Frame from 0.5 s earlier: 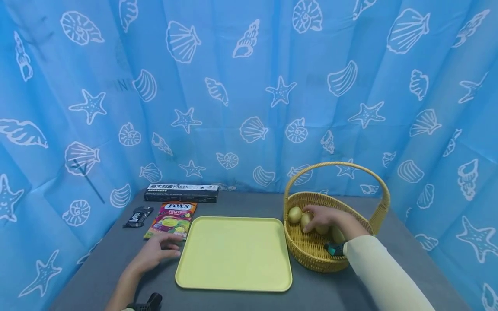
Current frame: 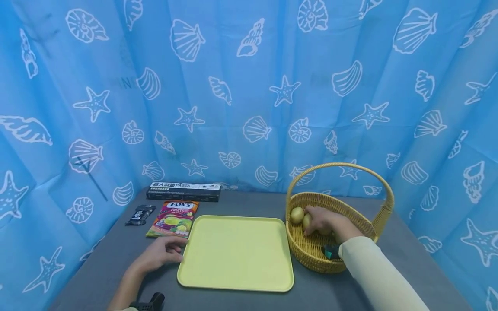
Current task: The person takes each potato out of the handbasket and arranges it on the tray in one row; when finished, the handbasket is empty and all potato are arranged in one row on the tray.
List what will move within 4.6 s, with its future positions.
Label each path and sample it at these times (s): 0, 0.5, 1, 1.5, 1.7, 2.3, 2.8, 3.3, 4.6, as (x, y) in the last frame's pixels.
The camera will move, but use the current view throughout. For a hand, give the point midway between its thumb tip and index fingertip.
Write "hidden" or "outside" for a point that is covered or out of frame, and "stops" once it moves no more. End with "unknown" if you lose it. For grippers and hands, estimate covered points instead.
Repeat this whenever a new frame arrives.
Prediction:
yellow-green potato: (308, 222) (308, 216) (304, 215) (265, 224) (249, 230) (211, 247) (193, 252) (198, 253) (194, 252)
right hand: (309, 224) (310, 219) (305, 215) (265, 224) (249, 229) (212, 247) (194, 253) (199, 253) (216, 242)

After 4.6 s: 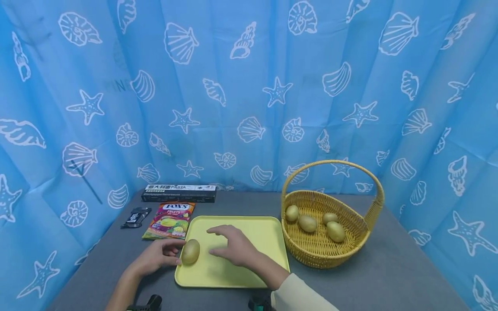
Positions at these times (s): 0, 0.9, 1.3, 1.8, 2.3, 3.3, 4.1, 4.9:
yellow-green potato: (307, 223) (307, 223) (307, 223) (307, 224) (306, 220) (281, 217) (230, 239) (208, 252)
right hand: (213, 241) (289, 202) (302, 207) (305, 225) (309, 223) (281, 218) (230, 239) (208, 252)

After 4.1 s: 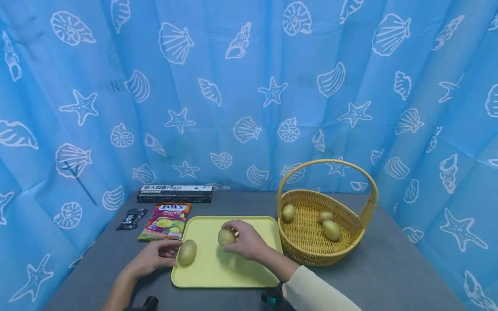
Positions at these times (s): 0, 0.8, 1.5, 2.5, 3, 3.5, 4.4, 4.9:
yellow-green potato: (226, 238) (204, 252) stops
yellow-green potato: (288, 213) (288, 213) (288, 213) (288, 213) (288, 213) (289, 214) (293, 217) (286, 223)
right hand: (227, 239) (204, 252) (224, 238) (292, 204) (291, 209) (293, 219) (292, 219) (284, 224)

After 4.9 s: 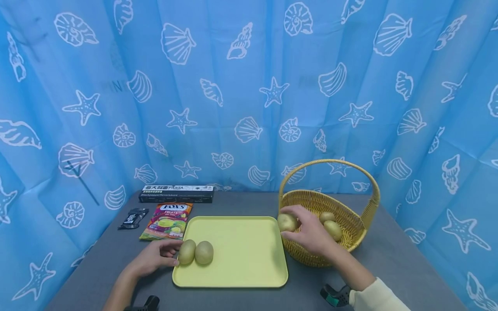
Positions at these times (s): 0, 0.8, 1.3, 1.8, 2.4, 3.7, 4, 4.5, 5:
yellow-green potato: (287, 223) (247, 242) (223, 250) stops
brownish potato: (327, 217) (327, 217) (327, 217) (327, 217) (327, 217) (327, 217) (325, 216) (321, 214) (312, 206)
right hand: (285, 224) (247, 242) (224, 248) (223, 249) (244, 228) (315, 207) (320, 217) (321, 217) (310, 206)

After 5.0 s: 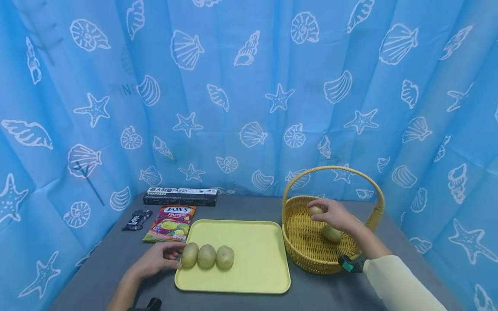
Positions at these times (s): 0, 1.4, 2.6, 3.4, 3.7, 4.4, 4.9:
brownish potato: (316, 212) (265, 235) (242, 257) stops
right hand: (314, 212) (264, 234) (243, 256) (271, 230) (291, 224) (319, 226) (326, 237)

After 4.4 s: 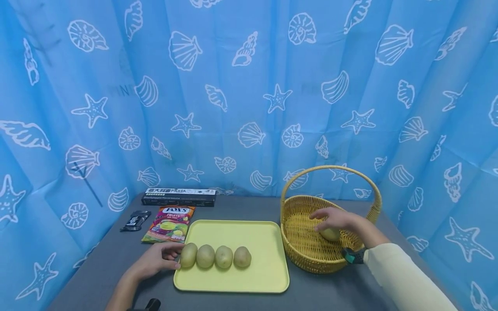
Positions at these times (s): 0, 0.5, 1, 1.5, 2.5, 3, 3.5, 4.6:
yellow-green potato: (330, 233) (329, 233) (326, 232) (314, 223) (268, 244) (261, 255) stops
right hand: (317, 225) (325, 236) (329, 237) (314, 227) (267, 244) (263, 254) (259, 255) (264, 252)

